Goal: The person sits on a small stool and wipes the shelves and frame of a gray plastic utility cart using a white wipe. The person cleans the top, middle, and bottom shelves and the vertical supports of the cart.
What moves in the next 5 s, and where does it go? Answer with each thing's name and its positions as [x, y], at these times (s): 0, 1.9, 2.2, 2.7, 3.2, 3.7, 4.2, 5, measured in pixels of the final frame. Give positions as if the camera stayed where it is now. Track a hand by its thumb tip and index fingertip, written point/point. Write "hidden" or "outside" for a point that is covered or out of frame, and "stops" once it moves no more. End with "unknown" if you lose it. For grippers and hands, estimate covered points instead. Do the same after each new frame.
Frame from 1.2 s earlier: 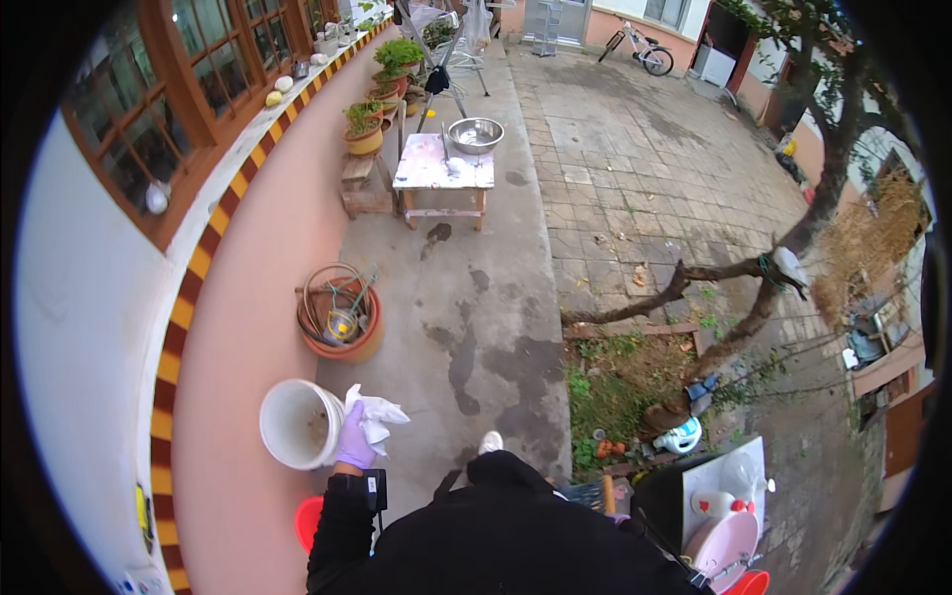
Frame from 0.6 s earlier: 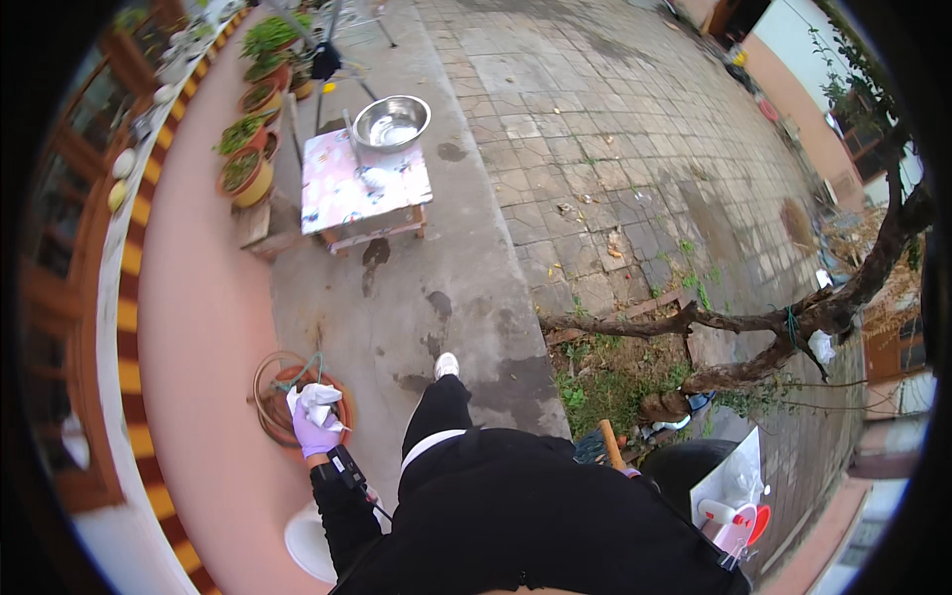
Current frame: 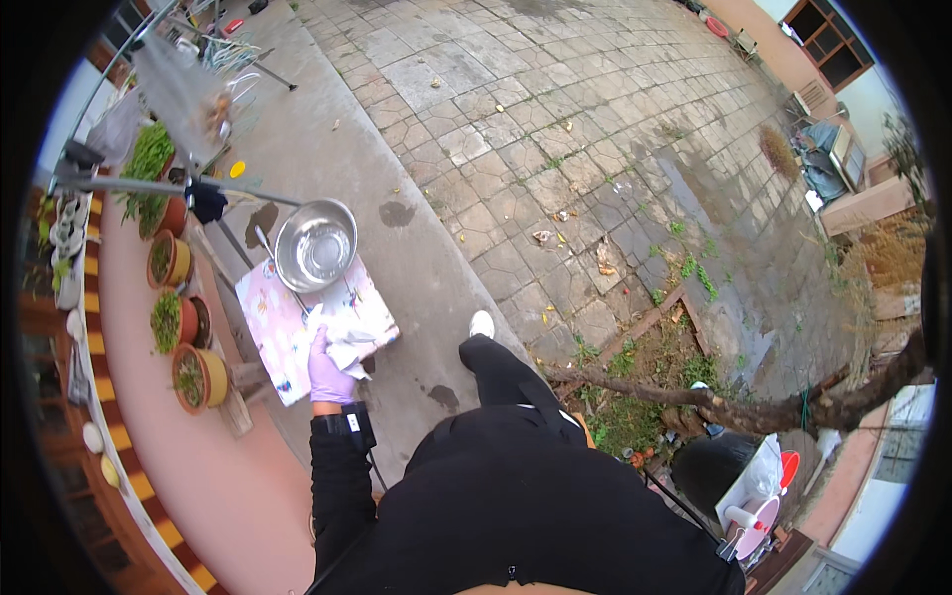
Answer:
small wooden folding stool with woven seat: [580, 427] [449, 2] outside outside outside outside outside outside
crumpled white wipe: [347, 342] [314, 9] outside outside outside outside outside outside
left hand: [322, 326]/[334, 317] [307, 7]/[304, 11] outside outside outside outside outside outside
right hand: [585, 466]/[587, 463] [460, 3]/[469, 3] outside outside outside outside outside outside

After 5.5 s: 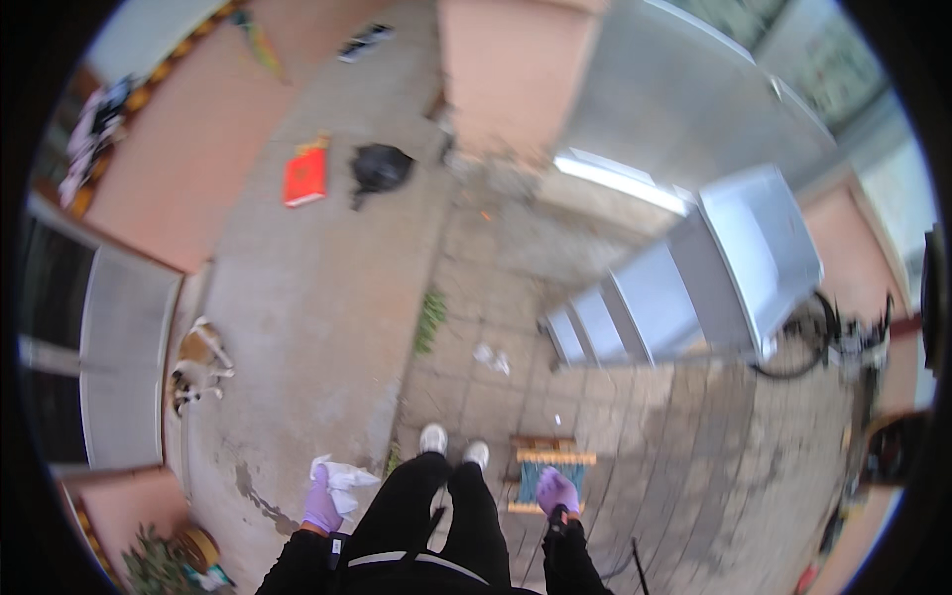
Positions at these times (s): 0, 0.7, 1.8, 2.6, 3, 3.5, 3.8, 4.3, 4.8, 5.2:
crumpled white wipe: [344, 480] [224, 358] [230, 119] [184, 229] [268, 423] [360, 578] outside outside [514, 555] [591, 528]
pink pack of wet wipes: [70, 186] [70, 186] [70, 186] hidden hidden [288, 213] [375, 234] [375, 278] [427, 269] [441, 271]
left hand: [318, 464]/[332, 460] [206, 346]/[219, 332] [79, 198]/[81, 206] [113, 167]/[113, 165] [152, 188]/[157, 185] [276, 194]/[286, 193] [354, 215]/[361, 227] [349, 266]/[352, 268] [396, 258]/[400, 267] [408, 265]/[414, 275]
right hand: [555, 476]/[548, 467] [227, 344]/[233, 333] [228, 116]/[237, 105] [178, 222]/[198, 222] [266, 423]/[286, 422] [365, 588]/[378, 584] outside [480, 593]/[472, 589] [521, 554]/[506, 553] [599, 531]/[588, 533]

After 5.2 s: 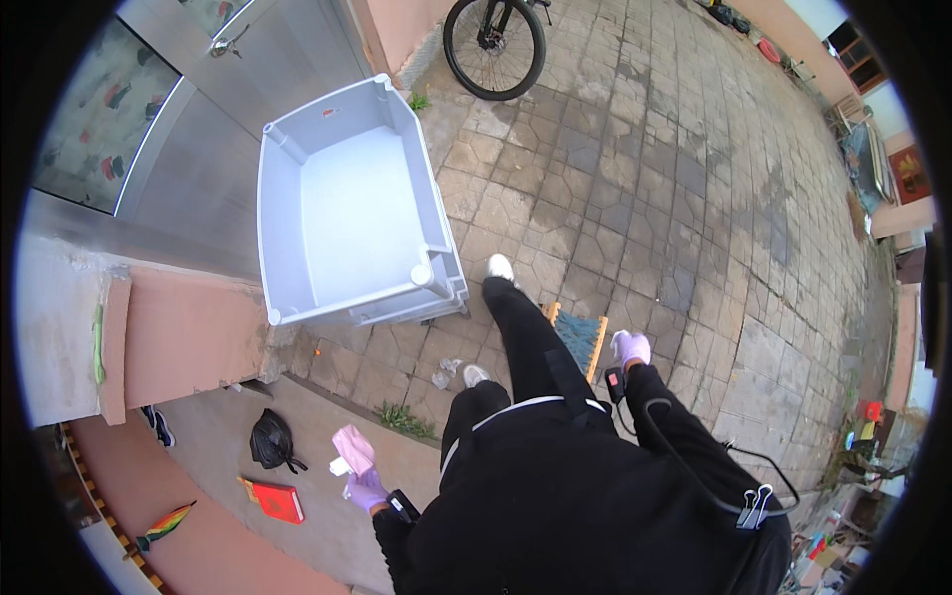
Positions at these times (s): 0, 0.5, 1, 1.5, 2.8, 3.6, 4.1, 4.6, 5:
small wooden folding stool with woven seat: [576, 339] [576, 339] [576, 339] [559, 332] [551, 336] stops
crumpled white wipe: [616, 342] [534, 223] [535, 258] [537, 238] [490, 211] [526, 261] [471, 291] [440, 326] [368, 379]
pink pack of wet wipes: [353, 449] [442, 425] [528, 304] [512, 260] stops
gray plastic tiered utility cart: [361, 216] [361, 216] [361, 216] [361, 216] [361, 216] [416, 264] [433, 290] stops
left hand: [347, 473]/[355, 467] [437, 451]/[437, 444] [530, 326]/[529, 333] [544, 311]/[541, 317] [511, 286]/[504, 281] [456, 336]/[451, 335] [464, 383]/[463, 374] [433, 345]/[426, 333] [384, 361]/[362, 375]
right hand: [621, 337]/[621, 344] [537, 224]/[537, 224] [533, 255]/[530, 253] [539, 239]/[536, 235] [489, 201]/[482, 198] [533, 259]/[519, 253] [471, 289]/[459, 286] [435, 305]/[425, 306] [397, 296]/[383, 291]

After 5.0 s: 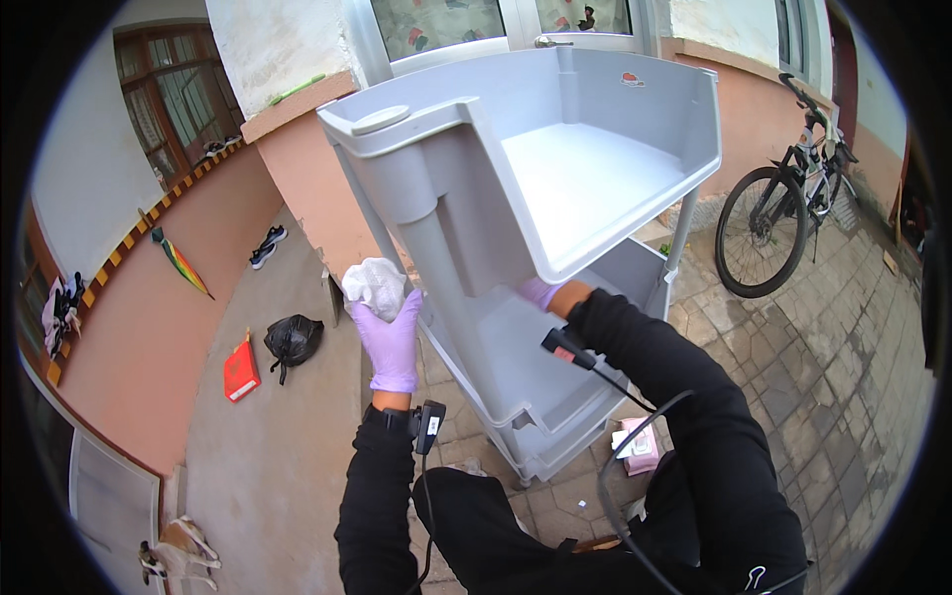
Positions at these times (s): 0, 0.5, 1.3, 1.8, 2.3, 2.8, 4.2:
crumpled white wipe: [376, 286] [419, 273] [424, 273] [427, 274] [437, 270] [425, 274] [420, 275]
small white wipe: hidden hidden hidden hidden [454, 320] [467, 343] [468, 350]
gray plastic tiered utility cart: [528, 260] [519, 244] [533, 238] [531, 245] [527, 252] [529, 249] [526, 244]
left hand: [410, 293]/[378, 280] [436, 298]/[439, 285] [434, 299]/[435, 293] [437, 297]/[440, 286] [442, 286]/[447, 280] [443, 289]/[442, 282] [441, 295]/[440, 290]
right hand: [496, 261]/[490, 250] [559, 253]/[557, 248] [544, 247]/[543, 242] [487, 301]/[489, 293] [463, 319]/[449, 307] [470, 351]/[458, 343] [472, 363]/[463, 353]

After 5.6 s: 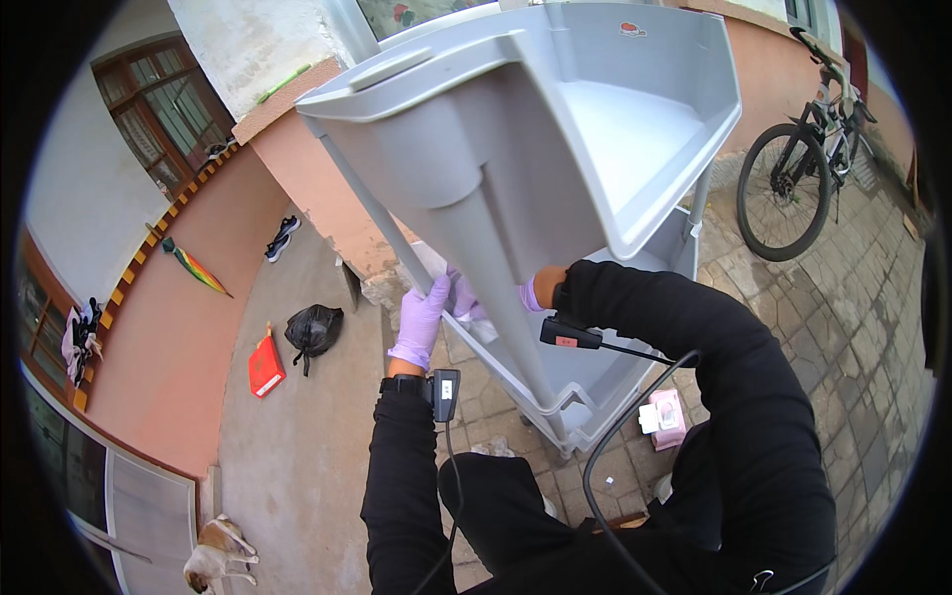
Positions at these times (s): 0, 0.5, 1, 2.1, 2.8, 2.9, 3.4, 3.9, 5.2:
crumpled white wipe: [427, 263] [441, 254] [444, 254] [435, 261] [447, 257] [443, 257] [444, 257] [439, 265] [433, 264]
gray plastic tiered utility cart: [535, 226] [544, 224] [545, 228] [553, 222] [555, 223] [553, 223] [554, 223] [547, 228] [543, 226]
right hand: [463, 307]/[452, 307] [478, 311]/[465, 309] [557, 279]/[556, 274] [549, 211]/[538, 192] [572, 220]/[562, 205] [595, 239]/[586, 226] [581, 226]/[569, 205] [581, 232]/[571, 217] [583, 233]/[580, 226]

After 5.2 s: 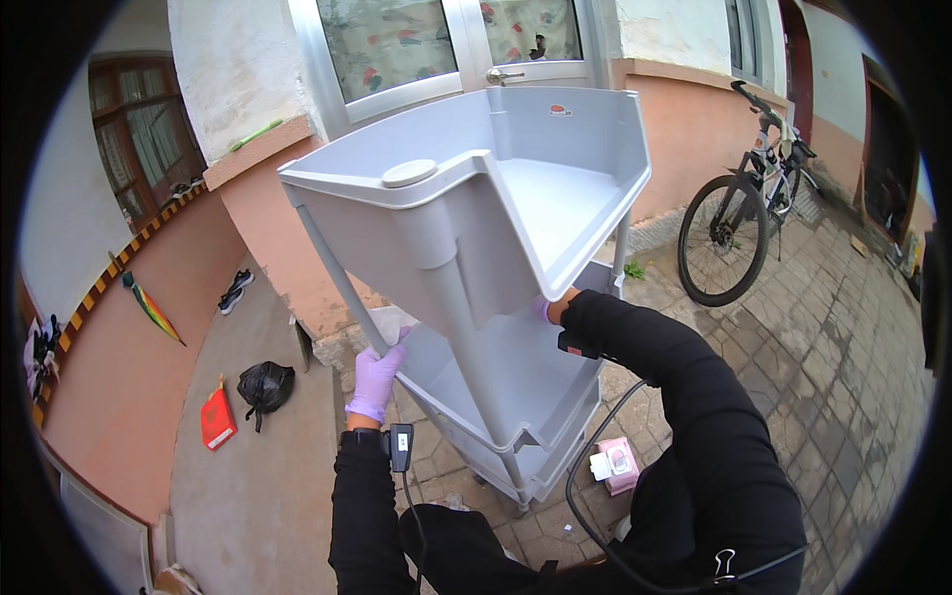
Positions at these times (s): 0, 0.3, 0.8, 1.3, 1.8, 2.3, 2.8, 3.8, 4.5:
small white wipe: hidden hidden hidden hidden [540, 396] [502, 406] [478, 385] hidden [541, 366]
gray plastic tiered utility cart: [488, 290] [490, 289] [504, 381] [506, 378] [509, 304] [497, 297] [497, 292] [470, 304] [476, 307]
left hand: [402, 349]/[404, 334] [407, 346]/[409, 330] [431, 337]/[429, 332] [433, 326]/[430, 324] [411, 336]/[414, 327] [406, 342]/[407, 331] [408, 344]/[410, 333] [403, 342]/[402, 331] [400, 341]/[396, 328]
right hand: [525, 296]/[522, 290] [518, 278]/[508, 258] [515, 319]/[508, 307] [575, 318]/[577, 313] [556, 415]/[535, 409] [532, 421]/[496, 419] [493, 403]/[464, 394] [540, 436]/[516, 441] [546, 377]/[540, 376]

